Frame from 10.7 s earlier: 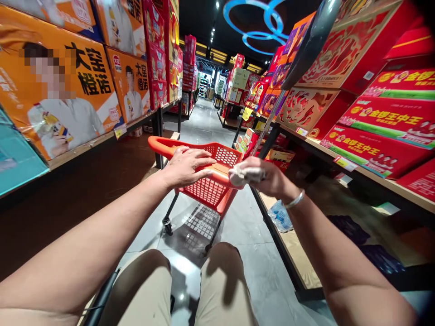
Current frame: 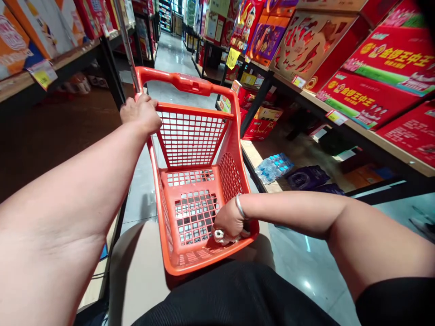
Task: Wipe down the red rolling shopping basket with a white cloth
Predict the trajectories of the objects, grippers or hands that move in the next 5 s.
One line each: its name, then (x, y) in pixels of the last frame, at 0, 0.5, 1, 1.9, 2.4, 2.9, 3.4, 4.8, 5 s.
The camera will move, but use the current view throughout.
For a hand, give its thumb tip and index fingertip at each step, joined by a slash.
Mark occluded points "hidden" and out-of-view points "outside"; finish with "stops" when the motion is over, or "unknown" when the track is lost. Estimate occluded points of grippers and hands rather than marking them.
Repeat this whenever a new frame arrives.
red rolling shopping basket: (195, 181) (193, 173) (191, 161) (206, 153) (214, 148) (214, 148) (214, 148) (215, 148) (217, 151)
white cloth: (223, 236) (215, 219) (237, 172) (231, 170) (207, 209) (201, 215) (209, 212) (195, 155) (192, 159)
left hand: (163, 116)/(159, 106) (167, 111)/(148, 104) (146, 125)/(133, 101) (167, 166)/(147, 136) (192, 200)/(189, 196) (174, 196)/(188, 189) (206, 214)/(194, 197) (179, 159)/(164, 147) (181, 158)/(164, 145)
right hand: (231, 239)/(223, 237) (224, 230)/(211, 217) (239, 178)/(233, 169) (234, 173)/(235, 156) (223, 185)/(209, 192) unknown

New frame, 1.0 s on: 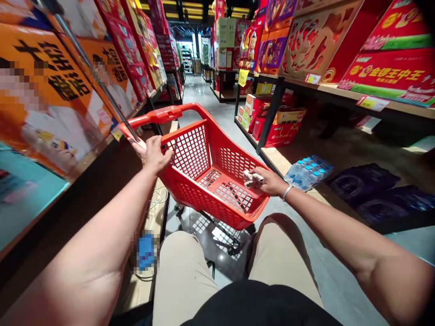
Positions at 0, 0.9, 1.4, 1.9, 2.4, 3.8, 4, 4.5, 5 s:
red rolling shopping basket: (211, 174) (219, 165) (226, 160) (226, 160) (226, 160) (227, 160) (228, 162) (225, 163) (223, 163)
white cloth: (253, 179) (239, 178) (224, 216) (221, 223) (228, 220) (208, 168) (205, 171) (228, 165) (233, 165)
left hand: (173, 151)/(165, 135) (186, 179)/(170, 159) (208, 207)/(208, 204) (196, 205)/(208, 198) (223, 220)/(215, 206) (194, 172)/(184, 165) (195, 172)/(183, 164) (195, 171)/(182, 166) (189, 171)/(180, 164)
right hand: (256, 185)/(249, 177) (242, 180)/(243, 165) (236, 192)/(226, 200) unknown

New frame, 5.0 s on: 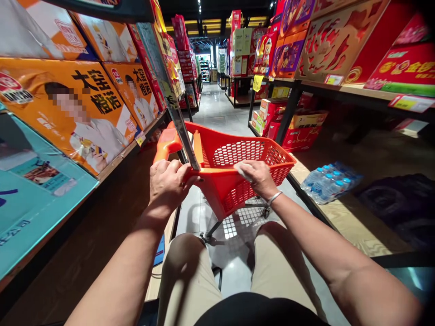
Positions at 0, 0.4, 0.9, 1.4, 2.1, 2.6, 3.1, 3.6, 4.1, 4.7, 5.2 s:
red rolling shopping basket: (231, 168) (232, 169) (233, 168) (232, 170) (231, 172) (228, 169) (227, 171) (225, 172) (224, 172) stops
white cloth: (241, 170) (224, 174) (218, 199) (219, 206) (228, 189) (225, 174) (275, 170) (226, 215) (239, 205) (257, 183) (261, 183)
left hand: (197, 175)/(190, 168) (197, 175)/(190, 168) (198, 178)/(191, 165) (195, 178)/(187, 165) (191, 180)/(179, 160) (212, 179)/(211, 167) (213, 190)/(215, 169) (210, 188)/(214, 170) (210, 186)/(214, 171) (230, 191)/(233, 176) (230, 191)/(238, 173)
right hand: (244, 171)/(237, 166) (226, 176)/(220, 167) (220, 203)/(216, 203) (218, 213)/(217, 213) (231, 195)/(226, 191) (229, 181)/(219, 173) (275, 177)/(271, 164) (228, 215)/(222, 216) (243, 207)/(235, 205) (254, 190)/(247, 180) (251, 196)/(248, 193)

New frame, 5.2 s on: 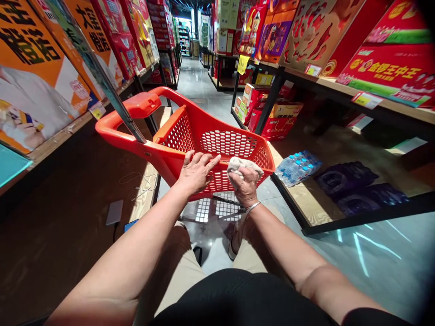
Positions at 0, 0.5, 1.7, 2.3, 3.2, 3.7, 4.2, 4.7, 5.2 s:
red rolling shopping basket: (203, 154) (201, 153) (203, 152) (212, 147) (219, 146) (216, 134) (210, 133) (202, 135) (192, 137)
white cloth: (242, 168) (246, 176) (260, 168) (257, 183) (272, 179) (231, 161) (233, 156) (206, 189) (197, 189)
left hand: (211, 175)/(220, 157) (209, 175)/(218, 159) (227, 179)/(232, 164) (237, 171)/(240, 159) (237, 167)/(236, 161) (218, 160)/(226, 151) (210, 160)/(212, 158) (195, 158)/(197, 162) (184, 158)/(187, 166)
right hand: (232, 180)/(228, 177) (246, 183)/(240, 178) (264, 174)/(259, 164) (258, 189)/(252, 184) (277, 181)/(267, 171) (238, 169)/(229, 158) (237, 161)/(231, 150) (207, 190)/(201, 190) (196, 192)/(192, 191)

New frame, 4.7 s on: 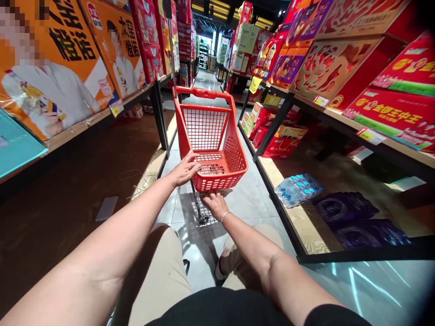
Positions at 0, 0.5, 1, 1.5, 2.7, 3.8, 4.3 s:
red rolling shopping basket: (211, 145) (201, 145) (198, 146) (196, 148) (191, 149) (205, 157) (215, 159)
white cloth: (205, 198) (197, 197) (212, 194) (217, 178) (214, 184) (198, 188) (210, 180)
left hand: (201, 166)/(201, 169) (191, 164)/(192, 172) (190, 176)/(183, 178) (189, 190)/(189, 184) (188, 193)/(186, 187) (191, 195)/(189, 193) (195, 192)/(194, 191)
right hand: (206, 200)/(201, 198) (196, 200)/(191, 198) (212, 198)/(208, 197) (218, 180)/(214, 173) (212, 195)/(208, 188) (205, 190)/(200, 189) (209, 183)/(204, 179)

